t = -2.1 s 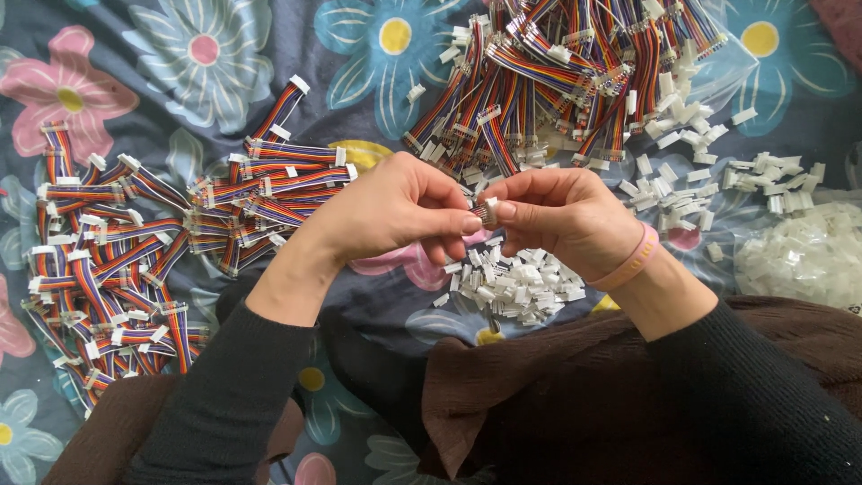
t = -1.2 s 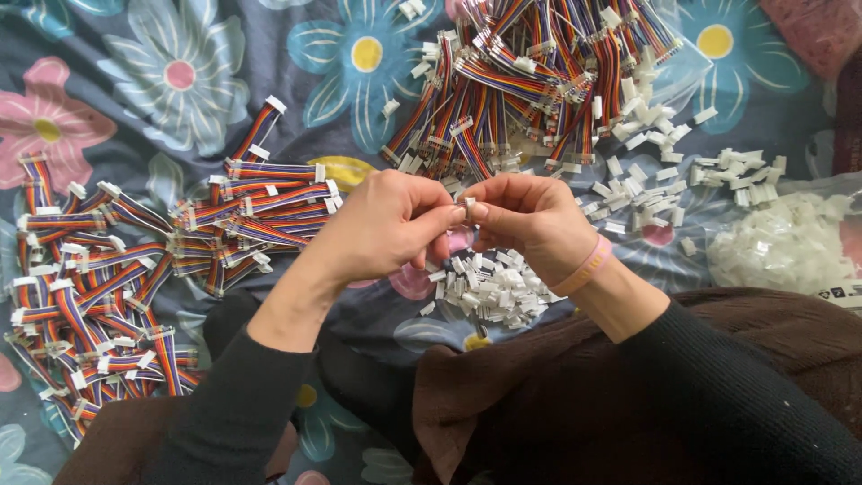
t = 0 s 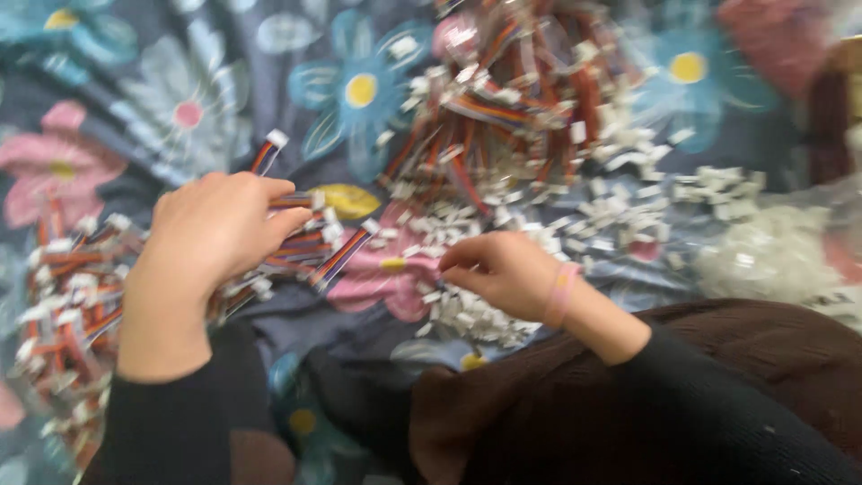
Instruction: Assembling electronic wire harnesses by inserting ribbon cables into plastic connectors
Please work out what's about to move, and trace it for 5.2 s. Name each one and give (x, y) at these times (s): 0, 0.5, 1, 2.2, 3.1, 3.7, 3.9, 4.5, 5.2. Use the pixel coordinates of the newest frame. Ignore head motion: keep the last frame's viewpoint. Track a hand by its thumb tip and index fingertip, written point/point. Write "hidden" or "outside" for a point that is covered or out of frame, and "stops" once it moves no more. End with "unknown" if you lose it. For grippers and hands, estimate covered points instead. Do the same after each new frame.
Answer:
white smartphone: hidden outside outside outside outside outside outside outside (854, 188)
left hand: (302, 213)/(293, 198) (411, 258)/(421, 223) (460, 294)/(480, 263) (558, 341)/(574, 299) outside outside outside outside (812, 131)/(797, 143)
right hand: (445, 275)/(443, 276) outside outside outside outside outside outside (840, 377)/(848, 378) (783, 336)/(777, 318)

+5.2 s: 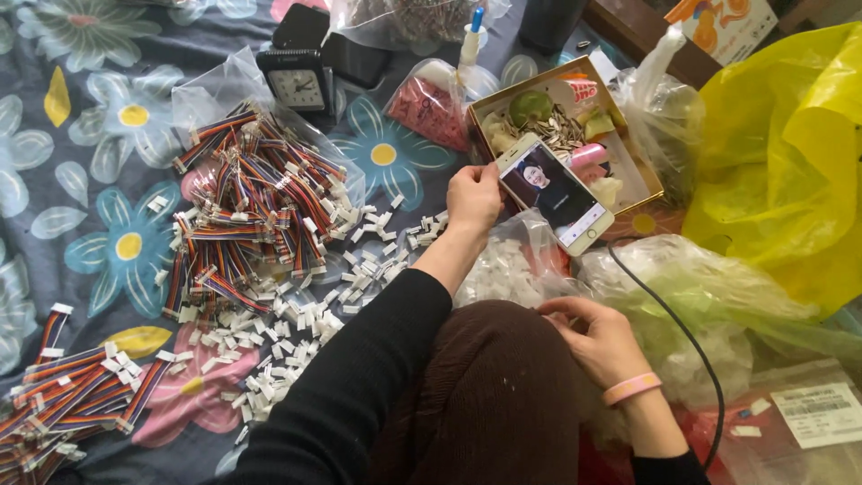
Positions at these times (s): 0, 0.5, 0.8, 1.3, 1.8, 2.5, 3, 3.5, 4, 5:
black charging cable: (703, 357) (705, 342) (701, 329) (695, 343) (692, 345) (693, 343) (694, 347) (711, 340) (731, 324) hidden
white smartphone: (552, 193) (487, 163) (440, 179) (443, 190) (442, 192) (445, 190) (441, 183) (497, 169) (565, 175) hidden
left hand: (496, 166)/(499, 174) (416, 138)/(425, 145) (368, 144)/(381, 150) (363, 157)/(376, 164) (364, 159)/(377, 166) (366, 163)/(378, 168) (359, 149)/(378, 129) (432, 135)/(441, 120) (494, 153)/(505, 142) (99, 338)/(109, 321)
right hand: (548, 324)/(540, 311) (536, 320)/(529, 317) (544, 292)/(539, 276) (495, 263)/(500, 251) (490, 262)/(496, 252) (492, 261)/(499, 251) (495, 254)/(500, 255) (549, 232)/(553, 226) (617, 220)/(623, 220) (318, 375)/(274, 285)

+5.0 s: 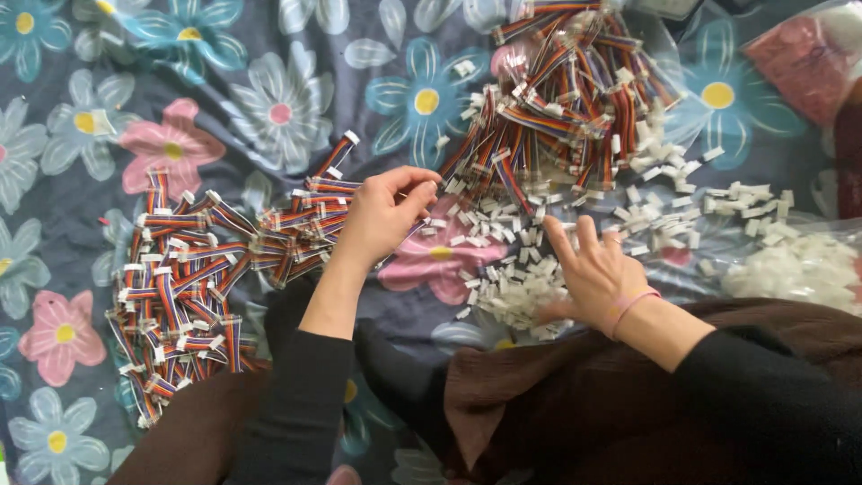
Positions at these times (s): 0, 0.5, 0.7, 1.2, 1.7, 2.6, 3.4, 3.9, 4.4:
handful of white plastic connectors: (555, 280) (572, 263) (581, 254) (575, 253) (594, 255) (549, 296) hidden hidden (551, 274)
bunch of ribbon cables with white connectors: (307, 226) (307, 226) (331, 225) (280, 215) (288, 219) stops
multicolored ribbon cable: (515, 183) (515, 183) (515, 183) (515, 183) (515, 183) (486, 224) (480, 244) (497, 308) (506, 258)
left hand: (431, 187)/(439, 177) (378, 242)/(375, 237) (357, 227)/(335, 202) (341, 211)/(319, 191) (509, 196)/(491, 180) (498, 244)/(497, 255) (475, 215)/(496, 206) (530, 279)/(536, 290) (520, 245)/(523, 256)
right hand: (537, 317)/(548, 218) (550, 253)/(552, 245) (569, 222)/(549, 232) (571, 228)/(552, 221) (580, 217)/(567, 205) (524, 254)/(522, 292) (490, 283)/(503, 314) (517, 255)/(513, 252) (537, 229)/(517, 223)

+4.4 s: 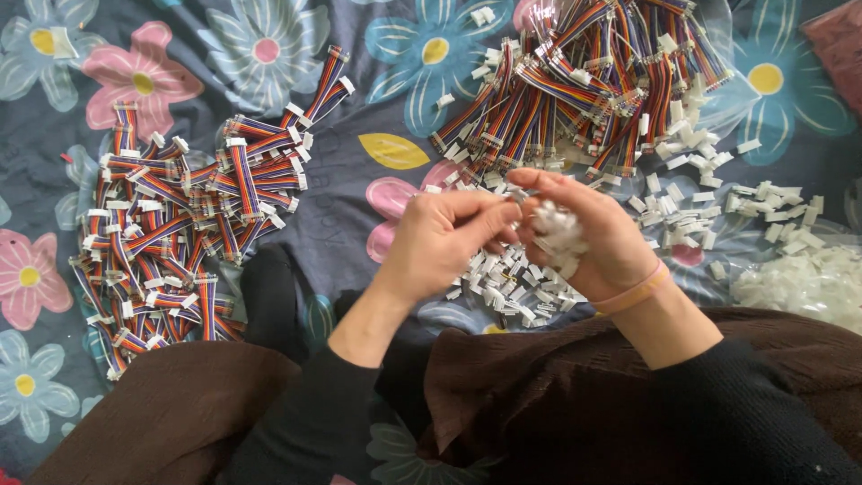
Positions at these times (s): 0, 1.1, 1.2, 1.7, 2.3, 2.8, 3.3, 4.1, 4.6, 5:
handful of white plastic connectors: (556, 237) (566, 231) (569, 232) (574, 236) (572, 235) (556, 230) (558, 226) (553, 230) (565, 238) hidden
multicolored ribbon cable: (505, 222) (511, 239) (519, 224) (492, 249) (498, 239) (500, 236) (503, 226) (501, 227) (313, 176) (313, 176)
white plastic connector: hidden (522, 227) (530, 221) (528, 232) (522, 232) (512, 235) (514, 225) (512, 226) (422, 188) (345, 156)
left hand: (522, 208)/(525, 220) (517, 244)/(523, 254) (521, 235)/(527, 246) (508, 252)/(504, 265) (504, 248)/(500, 261) (499, 249)/(504, 261) (496, 237)/(503, 257) (495, 236)/(485, 262) (437, 147)/(428, 150) (449, 136)/(445, 141)
right hand: (541, 184)/(517, 177) (524, 235)/(519, 221) (524, 237)/(520, 223) (534, 236)/(524, 224) (529, 239)/(520, 225) (509, 244)/(512, 229) (508, 232)/(514, 219) (507, 232)/(514, 221) (539, 186)/(528, 195) (515, 205)/(500, 210)

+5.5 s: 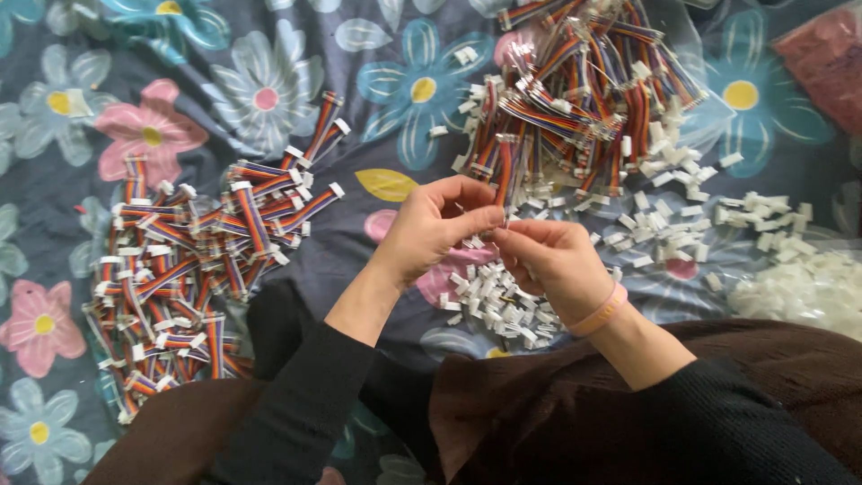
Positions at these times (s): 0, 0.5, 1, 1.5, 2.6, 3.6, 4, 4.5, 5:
handful of white plastic connectors: hidden hidden hidden (558, 245) (554, 274) (564, 274) (563, 274) (562, 276) (558, 257)
multicolored ribbon cable: (505, 175) (466, 224) (481, 286) (501, 221) (496, 253) (466, 269) (462, 267) (466, 267) (486, 253)
left hand: (502, 216)/(497, 198) (458, 172)/(477, 171) (520, 255)/(537, 254) (509, 220)/(516, 237) (507, 260)/(513, 265) (499, 266)/(494, 277) (496, 265)/(489, 279) (495, 266)/(492, 276) (494, 272)/(492, 276)
right hand: (497, 232)/(491, 236) (481, 261)/(477, 264) (502, 233)/(500, 221) (563, 197)/(507, 189) (515, 246)/(503, 240) (521, 241)/(509, 237) (523, 243)/(511, 236) (521, 245)/(510, 238) (512, 257)/(508, 246)

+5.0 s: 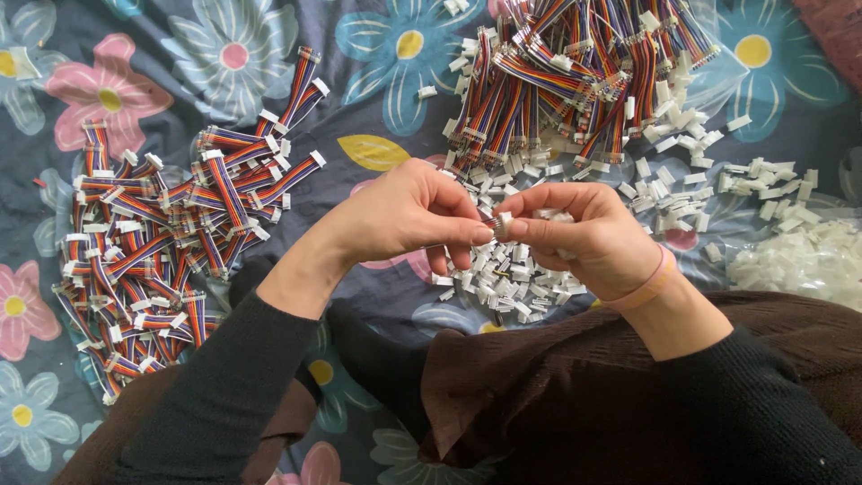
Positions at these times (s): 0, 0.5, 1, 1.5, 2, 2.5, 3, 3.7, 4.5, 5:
handful of white plastic connectors: (558, 226) (548, 219) (551, 211) (546, 216) (538, 217) (557, 222) hidden hidden hidden hidden
multicolored ribbon cable: (482, 224) (487, 219) (487, 215) (484, 218) (464, 215) hidden hidden hidden hidden hidden
white plastic connector: (505, 222) (501, 217) (506, 206) (500, 210) (482, 210) hidden hidden hidden hidden hidden
heap of multicolored ribbon cables: (568, 70) (568, 70) (568, 70) (568, 70) (568, 70) (568, 70) (558, 64) (543, 84) (505, 130) (498, 121)
left hand: (490, 244)/(488, 248) (497, 233)/(490, 251) (479, 216)/(489, 241) (477, 214)/(474, 242) (469, 220)/(465, 242) (544, 105)/(463, 43) (479, 182)/(439, 99) (619, 4)/outside (435, 162)/(494, 155) (489, 191)/(477, 211)
right hand: (509, 227)/(504, 215) (502, 227)/(502, 214) (504, 213)/(504, 202) (500, 216)/(502, 203) (490, 214)/(491, 204) (542, 159)/(519, 170) (539, 157)/(517, 158) (569, 135)/(541, 143) (620, 120)/(605, 134) (556, 193)/(546, 192)

